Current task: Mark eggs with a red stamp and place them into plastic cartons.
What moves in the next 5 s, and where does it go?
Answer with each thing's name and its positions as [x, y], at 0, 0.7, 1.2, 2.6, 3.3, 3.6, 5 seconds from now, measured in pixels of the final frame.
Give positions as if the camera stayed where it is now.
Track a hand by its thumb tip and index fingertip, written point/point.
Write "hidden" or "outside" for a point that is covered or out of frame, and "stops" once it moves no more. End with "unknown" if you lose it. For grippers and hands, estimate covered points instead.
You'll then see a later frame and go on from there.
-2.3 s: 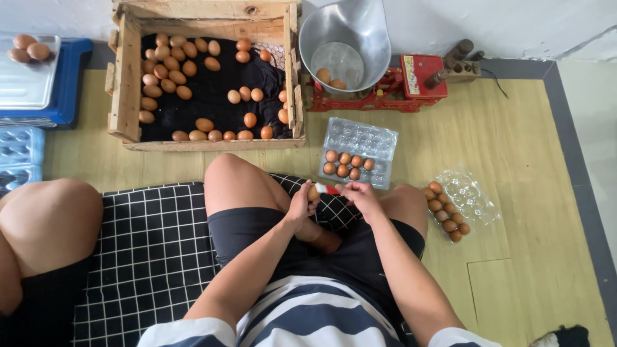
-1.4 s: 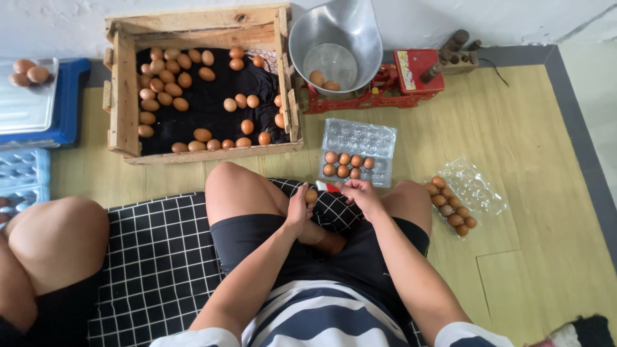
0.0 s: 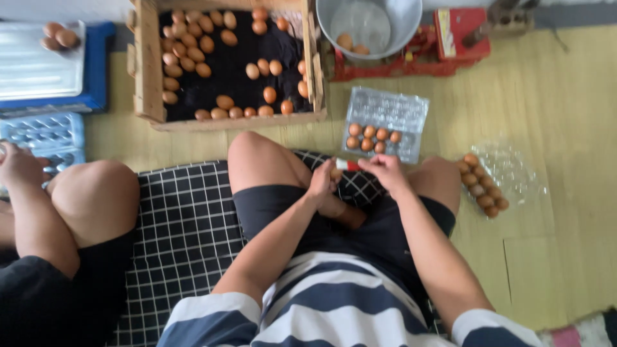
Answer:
red brush with white bristles: [353, 166] [355, 172] [359, 161] [364, 164] [358, 159] [360, 153] [376, 180]
brown egg: [335, 173] [335, 170] [336, 171] [342, 170] [343, 169] [343, 164] [354, 185]
left hand: [334, 159]/[339, 170] [329, 157]/[342, 168] [330, 159]/[341, 168] [337, 156]/[344, 166] [341, 151]/[349, 167] [342, 146]/[346, 161] [349, 168]/[357, 186]
right hand: [358, 162]/[366, 168] [360, 165]/[371, 167] [366, 159]/[375, 162] [372, 162]/[380, 166] [368, 154]/[378, 156] [365, 147]/[376, 147] [384, 176]/[394, 180]

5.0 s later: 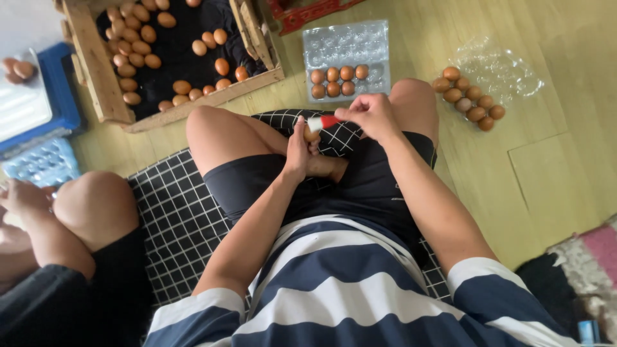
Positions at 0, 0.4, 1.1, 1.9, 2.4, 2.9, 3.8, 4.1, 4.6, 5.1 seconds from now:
red brush with white bristles: [329, 120] [326, 113] [316, 99] [317, 117] [322, 115] [326, 96] [358, 74] [365, 69] stops
brown egg: [311, 133] [302, 122] [303, 120] [311, 121] [308, 124] [305, 118] [326, 90] [332, 87] [337, 92] [339, 92]
left hand: [300, 117]/[315, 133] [293, 102]/[309, 112] [288, 94]/[303, 99] [295, 104]/[306, 116] [296, 107]/[309, 118] [302, 93]/[312, 104] [335, 67]/[341, 71] [337, 69]/[343, 67] [348, 91]/[345, 71] [351, 90]/[347, 67]
right hand: [334, 115]/[348, 116] [333, 105]/[346, 105] [321, 93]/[333, 92] [323, 110]/[335, 108] [327, 109]/[339, 107] [334, 89]/[345, 88] [364, 66]/[378, 67] [373, 63]/[386, 64] [372, 65]/[382, 64] [377, 70]/[386, 65]

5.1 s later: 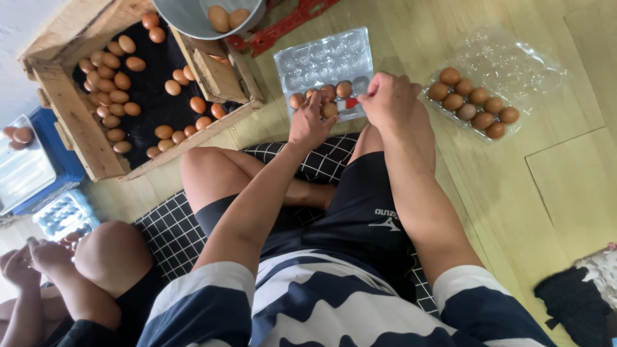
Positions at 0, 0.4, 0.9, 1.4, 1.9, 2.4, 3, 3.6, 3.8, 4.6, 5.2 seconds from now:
red brush with white bristles: [352, 102] [341, 107] [361, 62] [356, 54] [369, 54] [382, 47] [375, 72] [295, 190] [308, 178] [308, 161] [299, 154]
brown egg: [330, 110] [325, 110] [337, 111] [347, 103] [351, 106] stops
brown egg: [219, 18] [219, 18] [219, 18] [219, 18] [219, 18] [226, 9] [239, 156] [301, 177] [305, 180] [292, 164] [286, 170]
left hand: [337, 121]/[327, 97] [329, 121]/[324, 102] [338, 121]/[333, 94] [344, 107]/[344, 88] outside [216, 30]/[208, 13] [234, 147]/[246, 149] [301, 167]/[302, 166] [307, 172]/[311, 172] [283, 151]/[292, 153] [276, 153]/[289, 159]
right hand: [362, 99]/[370, 94] [348, 101]/[361, 95] [375, 61]/[385, 71] [370, 55]/[380, 62] [379, 51]/[385, 56] [391, 45]/[401, 45] [407, 55]/[401, 62] [291, 172]/[294, 171] [323, 151]/[319, 153] [307, 152]/[309, 151] [299, 142]/[299, 139]

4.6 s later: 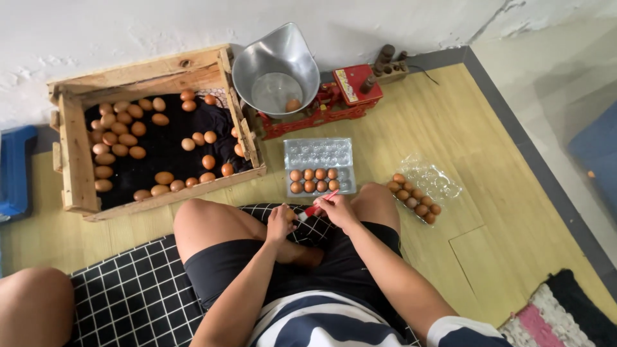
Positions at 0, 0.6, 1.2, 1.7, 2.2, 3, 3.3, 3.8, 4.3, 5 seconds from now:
left hand: [287, 203]/[290, 208] [286, 200]/[291, 210] [292, 202]/[297, 211] [297, 203]/[301, 211] [298, 202]/[301, 213] [297, 200]/[302, 211] [292, 201]/[298, 213] [296, 201]/[296, 207] [299, 208]/[303, 212] [296, 202]/[300, 211]

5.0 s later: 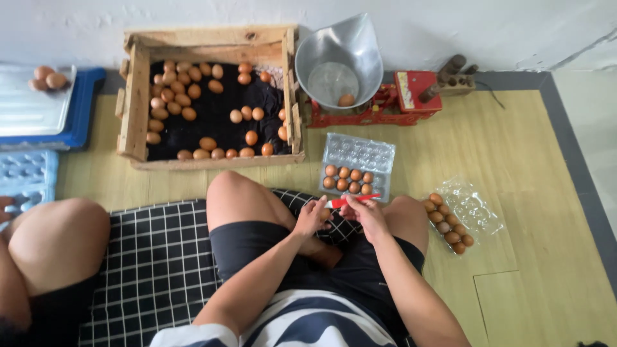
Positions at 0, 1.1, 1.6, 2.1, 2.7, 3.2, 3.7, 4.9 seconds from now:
brown egg: [323, 213] [322, 213] [321, 212] [318, 212] [318, 211] [323, 210] [322, 213] [327, 201]
left hand: [327, 197]/[328, 206] [329, 199]/[330, 202] [328, 196]/[330, 206] [325, 197]/[320, 202] [323, 196]/[321, 202] [325, 195]/[327, 202] [322, 195]/[328, 209] [326, 192]/[326, 194]

